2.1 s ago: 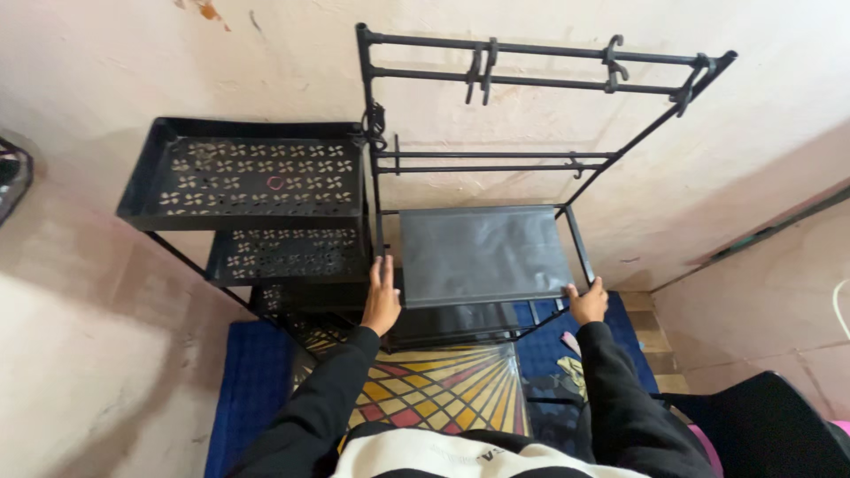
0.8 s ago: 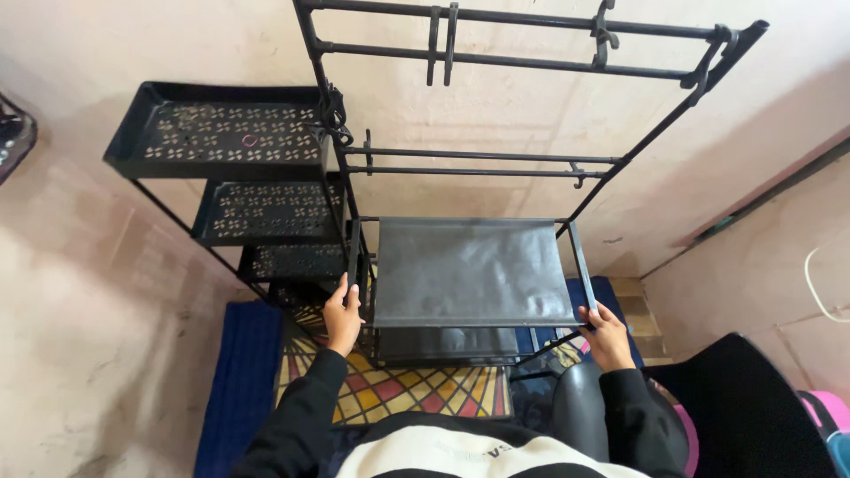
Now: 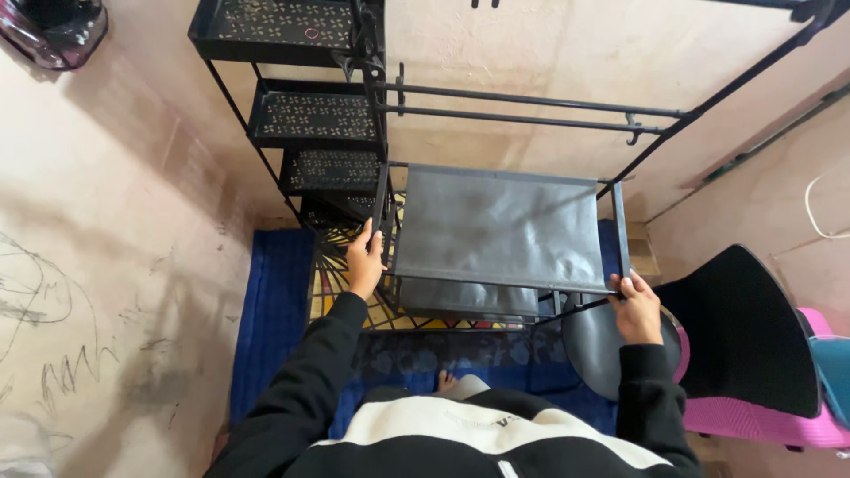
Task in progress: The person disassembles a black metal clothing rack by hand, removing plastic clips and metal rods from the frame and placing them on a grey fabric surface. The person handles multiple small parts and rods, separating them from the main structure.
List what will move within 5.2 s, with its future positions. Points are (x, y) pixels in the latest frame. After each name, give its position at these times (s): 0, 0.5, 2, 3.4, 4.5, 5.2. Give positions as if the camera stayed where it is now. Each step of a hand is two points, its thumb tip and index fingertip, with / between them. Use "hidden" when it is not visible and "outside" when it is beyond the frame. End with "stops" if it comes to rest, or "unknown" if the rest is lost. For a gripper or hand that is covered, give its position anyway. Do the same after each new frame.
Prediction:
black metal clothing rack with grey shelves: (499, 202) (473, 213) (445, 183) (417, 98) (390, 84) (400, 83)
black plastic hook clip: (495, 4) (495, 4) (495, 4) outside outside outside
left hand: (380, 233)/(372, 217) (350, 265)/(341, 247) (339, 221)/(331, 208) outside outside outside
right hand: (624, 277)/(621, 264) (613, 275)/(607, 263) (551, 237)/(552, 228) outside outside outside

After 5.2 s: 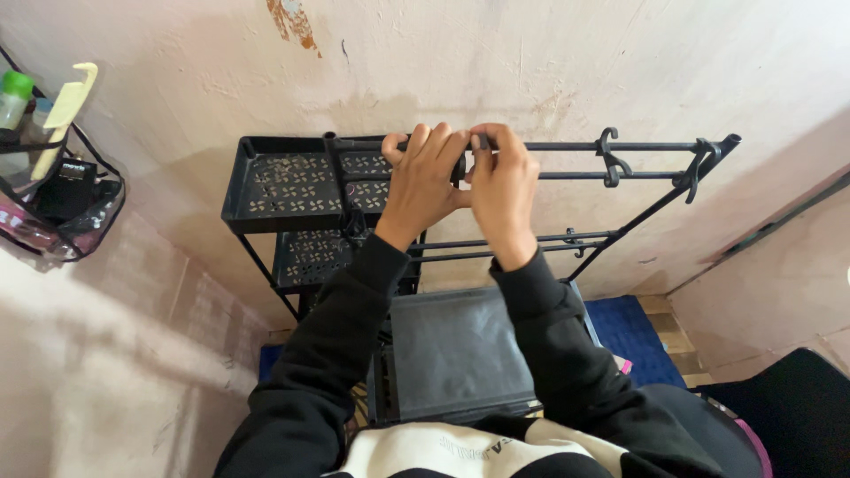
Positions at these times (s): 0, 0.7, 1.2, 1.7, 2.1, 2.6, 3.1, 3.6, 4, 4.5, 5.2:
black plastic hook clip: (482, 142) (481, 135) (480, 126) (480, 112) (475, 123) (472, 108) (527, 114) (468, 206) (476, 196) (474, 209) (469, 212)
left hand: (491, 186)/(466, 142) (475, 150)/(465, 135) (476, 155)/(468, 143) (474, 155)/(464, 141) (464, 154)/(463, 138) (464, 156)/(465, 141) (465, 175)/(464, 118) (450, 158)/(458, 132) (453, 157)/(459, 134) (449, 162)/(457, 128) (445, 188)/(439, 168)
right hand: (479, 141)/(477, 133) (467, 161)/(491, 101) (488, 140)/(468, 104) (478, 148)/(473, 113) (472, 143)/(468, 119) (469, 123)/(471, 127) (514, 118)/(526, 91) (462, 184)/(468, 142) (457, 177)/(464, 135) (460, 185)/(480, 162) (461, 188)/(462, 168)

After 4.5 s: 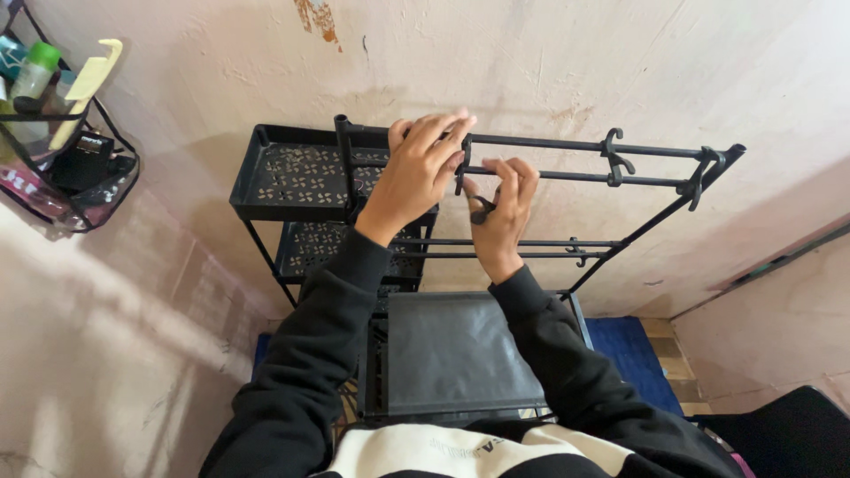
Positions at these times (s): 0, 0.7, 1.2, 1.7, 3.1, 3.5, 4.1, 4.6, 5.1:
black plastic hook clip: (481, 210) (477, 212) (498, 179) (488, 203) (485, 196) (499, 192) (491, 212) (485, 213) (478, 229)
black plastic hook clip: (462, 163) (462, 174) (463, 163) (466, 174) (456, 188) (457, 188) (461, 190) (458, 188) (465, 211)
left hand: (459, 157)/(470, 123) (453, 183)/(449, 163) (454, 198)/(454, 157) (456, 199)/(463, 155) (450, 173)/(454, 164) (454, 177)/(459, 158) (456, 175)/(457, 160) stops
right hand: (468, 182)/(490, 160) (469, 185)/(471, 165) (471, 159)/(480, 155) (462, 183)/(475, 170) (457, 182)/(456, 172) (464, 188)/(453, 180) (460, 198)/(447, 176) (457, 199)/(451, 176) (455, 212)/(464, 201)

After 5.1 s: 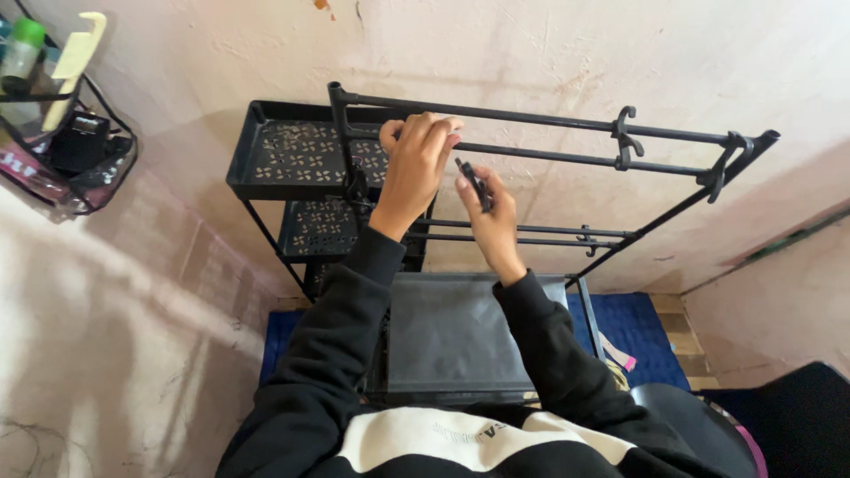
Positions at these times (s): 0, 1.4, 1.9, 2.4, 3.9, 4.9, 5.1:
black metal clothing rack with grey shelves: (471, 292) (513, 291) (522, 277) (520, 276) (508, 288) (529, 296) (530, 293)
black plastic hook clip: (483, 197) (494, 323) stops
black plastic hook clip: (470, 178) (498, 327) stops
black plastic hook clip: (626, 138) (626, 138) (675, 133) (693, 95) (696, 171) hidden hidden
black plastic hook clip: (725, 166) (725, 166) (725, 166) (725, 166) (725, 166) (820, 170) (820, 176)
left hand: (458, 136)/(458, 127) (560, 211)/(581, 182) (625, 138)/(644, 104) (634, 134)/(630, 122) (624, 146)/(632, 111) (703, 174)/(756, 126) (707, 168)/(760, 129)
right hand: (460, 179)/(469, 167) (562, 249)/(574, 241) (638, 162)/(668, 144) (660, 100)/(704, 59) (671, 156)/(704, 143) (703, 187)/(748, 175) (715, 182)/(739, 168)

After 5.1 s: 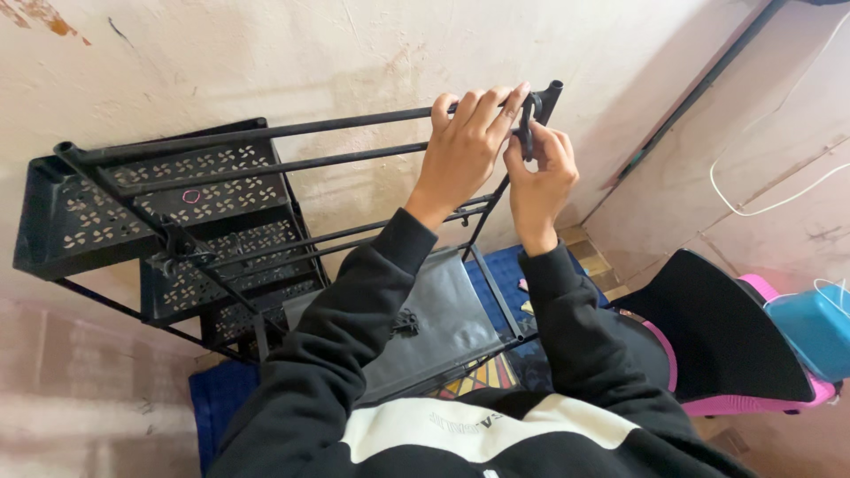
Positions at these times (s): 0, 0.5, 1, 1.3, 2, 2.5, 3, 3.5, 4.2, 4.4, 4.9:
black metal clothing rack with grey shelves: (425, 281) (425, 284) (429, 281) (426, 287) (429, 284) (379, 292) (379, 292) (379, 292) (379, 292) (379, 292) (366, 291)
black plastic hook clip: (529, 125) (539, 82) (540, 71) (539, 59) (544, 62) (432, 258) (411, 317) (420, 321) stops
left hand: (499, 127)/(522, 80) (520, 108)/(515, 86) (528, 101)/(516, 98) (523, 99)/(521, 95) (519, 101)/(517, 95) (398, 203)/(410, 173) (355, 342)/(349, 330) (291, 322)/(284, 323) (255, 271)/(255, 253) stops
right hand: (515, 138)/(528, 120) (549, 87)/(565, 67) (537, 81)/(531, 63) (532, 68)/(527, 60) (538, 64)/(534, 56) (437, 265)/(430, 244) (423, 322)/(407, 308) (363, 300)/(357, 287) (233, 247)/(232, 241) (235, 243)/(233, 238) (234, 266)/(225, 251)

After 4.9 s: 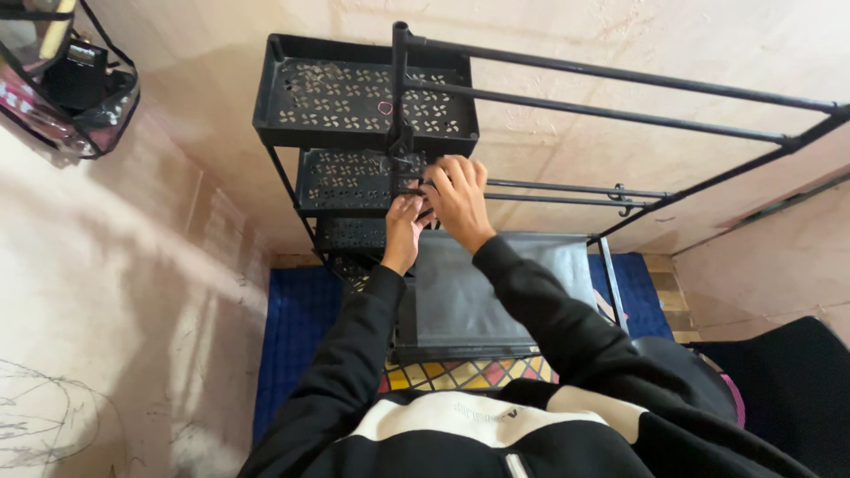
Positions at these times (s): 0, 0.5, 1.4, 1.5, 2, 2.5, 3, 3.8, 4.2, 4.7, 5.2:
black plastic hook clip: (422, 197) (419, 201) (420, 203) (421, 204) (420, 209) (417, 209) (419, 225) (478, 283) (524, 298) hidden hidden
left hand: (416, 200)/(418, 186) (409, 199)/(419, 188) (412, 197)/(426, 198) (412, 198)/(426, 203) (408, 201)/(424, 203) (406, 190)/(424, 214) (407, 206)/(428, 228) (467, 293)/(465, 294) (551, 263)/(554, 249) (615, 215)/(619, 207) (611, 214)/(629, 197)
right hand: (425, 188)/(425, 172) (421, 194)/(424, 186) (422, 189)/(420, 183) (421, 191)/(421, 186) (420, 194)/(426, 185) (414, 198)/(424, 198) (420, 213)/(429, 192) (590, 246)/(597, 238) (623, 211)/(607, 212) stops

